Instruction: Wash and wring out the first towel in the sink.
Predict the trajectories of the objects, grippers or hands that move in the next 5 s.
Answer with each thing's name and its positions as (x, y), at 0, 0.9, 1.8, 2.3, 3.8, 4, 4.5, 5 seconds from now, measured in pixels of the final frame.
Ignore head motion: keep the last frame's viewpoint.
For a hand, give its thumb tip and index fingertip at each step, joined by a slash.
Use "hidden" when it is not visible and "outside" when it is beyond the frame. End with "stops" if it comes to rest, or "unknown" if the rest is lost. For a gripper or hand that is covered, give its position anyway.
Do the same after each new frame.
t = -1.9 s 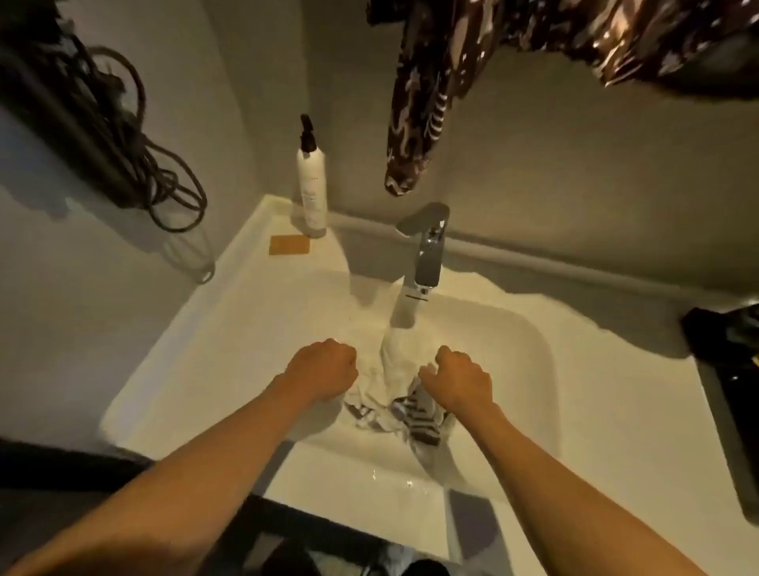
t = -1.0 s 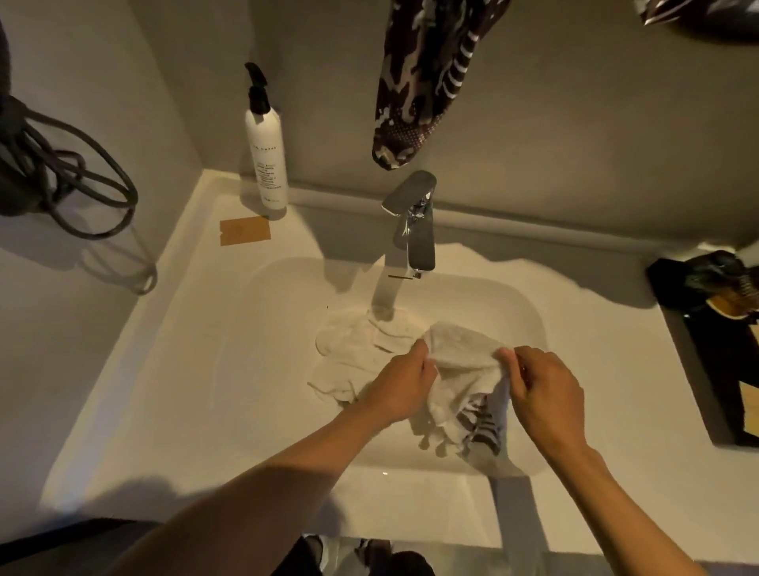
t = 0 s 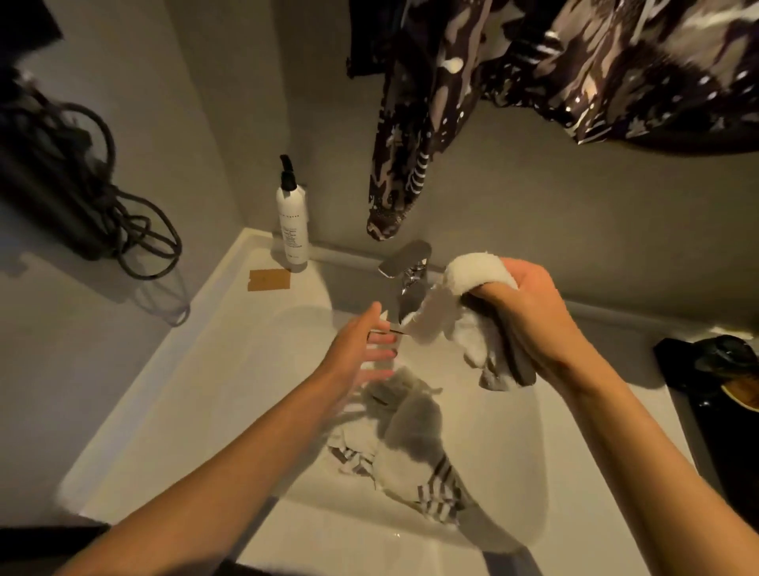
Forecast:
white towel with grey stripes: (484, 315) (418, 390) (401, 391) (385, 384) (387, 381) (377, 396) (367, 432) (413, 377)
left hand: (383, 307)/(396, 332) (418, 354)/(431, 343) (418, 338)/(402, 350) (399, 355)/(392, 355) (416, 359)/(405, 360) (393, 376)/(391, 373) (373, 402)/(373, 406) (412, 365)/(417, 388)
right hand: (462, 279)/(460, 296) (425, 367)/(380, 361) (391, 353)/(372, 348) (367, 397)/(368, 397) (355, 404)/(359, 398) (369, 414)/(374, 418) (359, 445)/(371, 435) (392, 409)/(406, 391)

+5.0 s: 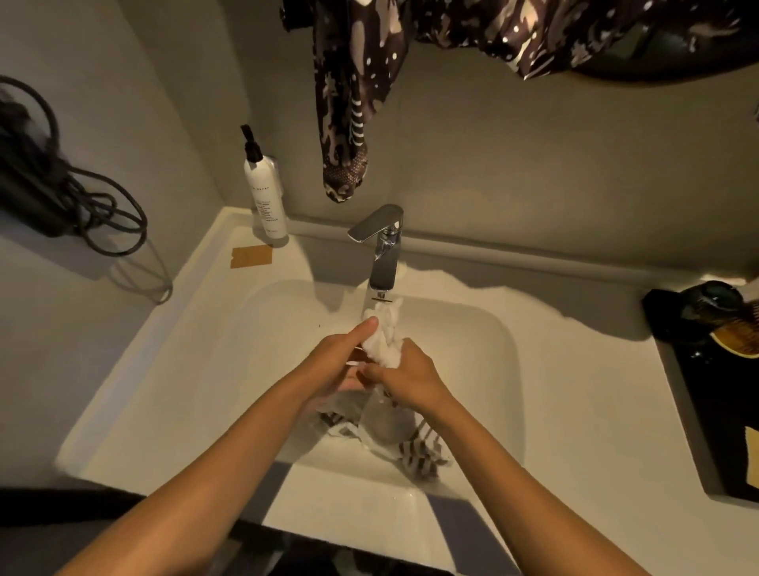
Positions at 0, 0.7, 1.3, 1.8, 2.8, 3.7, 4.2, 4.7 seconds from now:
white towel with grey stripes: (382, 336) (391, 310) (387, 337) (374, 349) (370, 344) (406, 316) (415, 338) (441, 290)
left hand: (377, 323)/(387, 347) (373, 275)/(377, 272) (403, 305)/(368, 300) (339, 301)/(356, 300) (285, 287)/(300, 290) (277, 337)/(300, 275) (313, 321)/(319, 291) (306, 238)/(302, 230)
right hand: (361, 367)/(377, 351) (413, 282)/(415, 318) (405, 284)/(382, 280) (398, 271)/(393, 311) (451, 306)/(438, 315) (531, 286)/(511, 278) (538, 312)/(529, 311) (606, 281)/(592, 280)

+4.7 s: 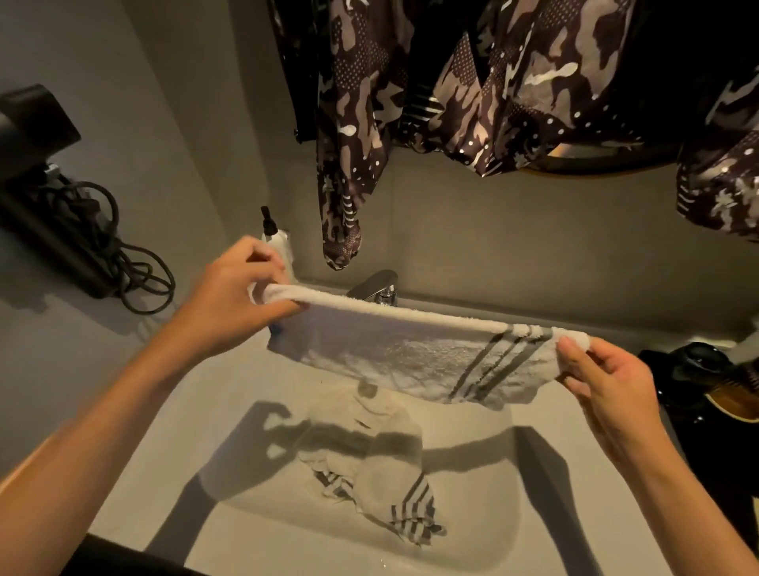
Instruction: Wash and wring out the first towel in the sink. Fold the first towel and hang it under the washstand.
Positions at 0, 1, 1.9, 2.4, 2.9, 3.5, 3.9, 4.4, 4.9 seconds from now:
white towel with grey stripes: (415, 348) (391, 418) outside outside outside outside outside outside outside
left hand: (300, 303)/(297, 297) (330, 404)/(368, 431) outside outside outside outside outside outside outside
right hand: (563, 341)/(551, 339) (386, 384)/(378, 371) outside outside outside outside outside outside outside

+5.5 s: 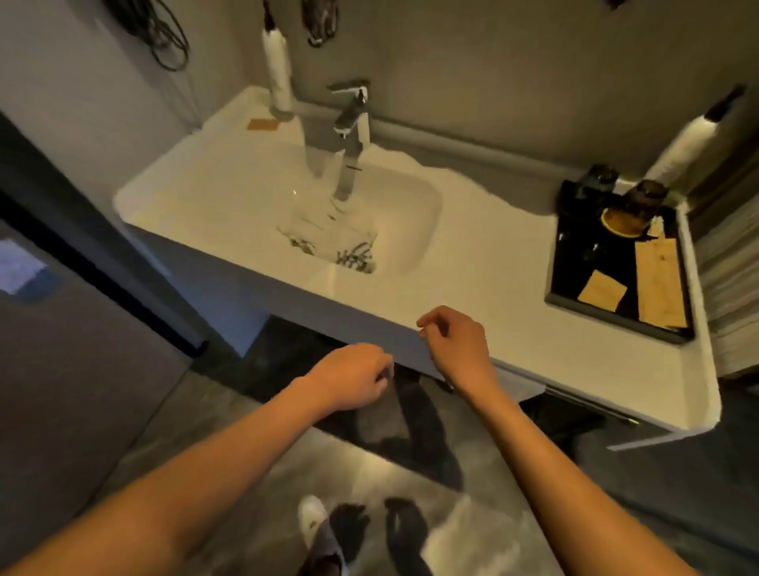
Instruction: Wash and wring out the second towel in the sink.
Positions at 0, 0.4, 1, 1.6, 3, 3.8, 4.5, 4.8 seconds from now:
white towel with grey stripes: (338, 238) (338, 238) (338, 238) (333, 230) (325, 83) (336, 165) (317, 173) (322, 173)
left hand: (381, 376)/(385, 376) (276, 237)/(289, 243) (278, 233)/(288, 241) (324, 220)/(326, 213) outside (304, 138)/(333, 158) (329, 144)/(322, 145) (337, 151)/(333, 139)
right hand: (431, 331)/(418, 330) (374, 222)/(372, 218) (353, 220)/(357, 222) (336, 197)/(331, 194) (340, 130)/(335, 126) (334, 113)/(330, 122) (323, 126)/(295, 142) (297, 154)/(302, 151)

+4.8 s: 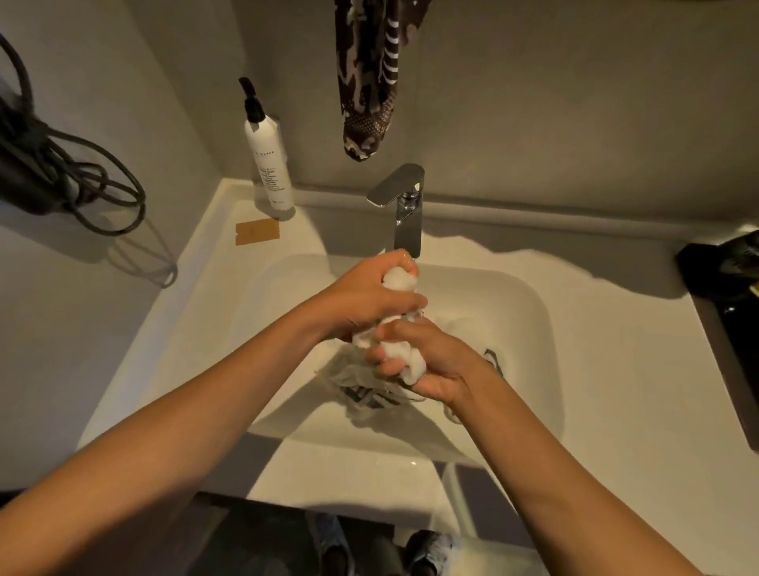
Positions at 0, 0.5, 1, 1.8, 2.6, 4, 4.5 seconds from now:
white towel with grey stripes: (398, 333) (380, 336) (364, 358) (386, 322) (355, 376) (451, 273) (512, 260)
left hand: (424, 304)/(412, 286) (394, 325)/(392, 316) (375, 341)/(381, 337) (409, 287)/(390, 291) (359, 356)/(359, 358) (363, 310)/(381, 302) (491, 308)/(469, 216)
right hand: (369, 336)/(364, 314) (357, 362)/(360, 358) (346, 393)/(354, 376) (358, 336)/(357, 325) (352, 390)/(365, 374) (521, 231)/(486, 236) (453, 110)/(465, 139)

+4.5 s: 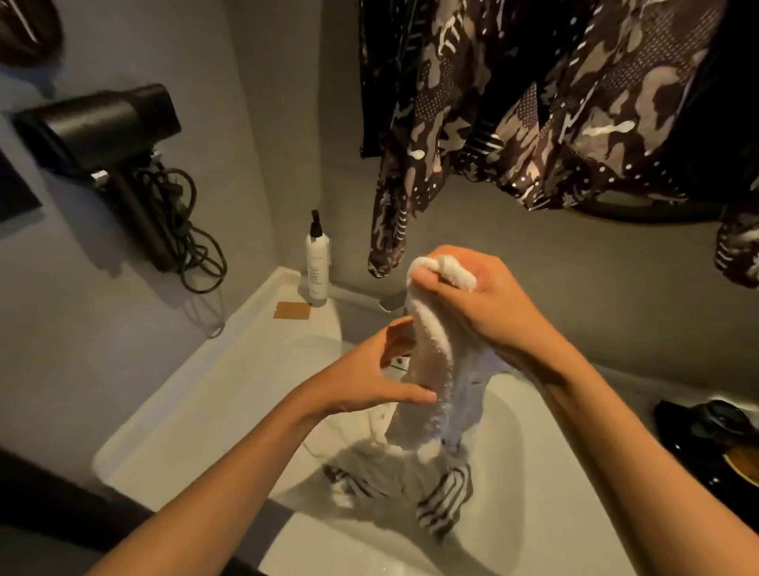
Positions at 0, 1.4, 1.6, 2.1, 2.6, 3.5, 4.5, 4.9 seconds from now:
white towel with grey stripes: (445, 362) (436, 388) (420, 401) (408, 442) (411, 421) (411, 354) (431, 305) (461, 321)
left hand: (434, 397)/(433, 331) (345, 329)/(363, 328) (322, 301)/(341, 301) (369, 399)/(405, 443) (388, 380)/(390, 375) (344, 289)/(348, 297) (348, 223)/(354, 217) (550, 228)/(574, 217)
right hand: (412, 271)/(421, 286) (548, 330)/(503, 335) (517, 368)/(459, 366) (436, 389)/(427, 405) (459, 364)/(452, 394) (520, 343)/(515, 368) (557, 335)/(559, 331) (495, 355)/(493, 316)

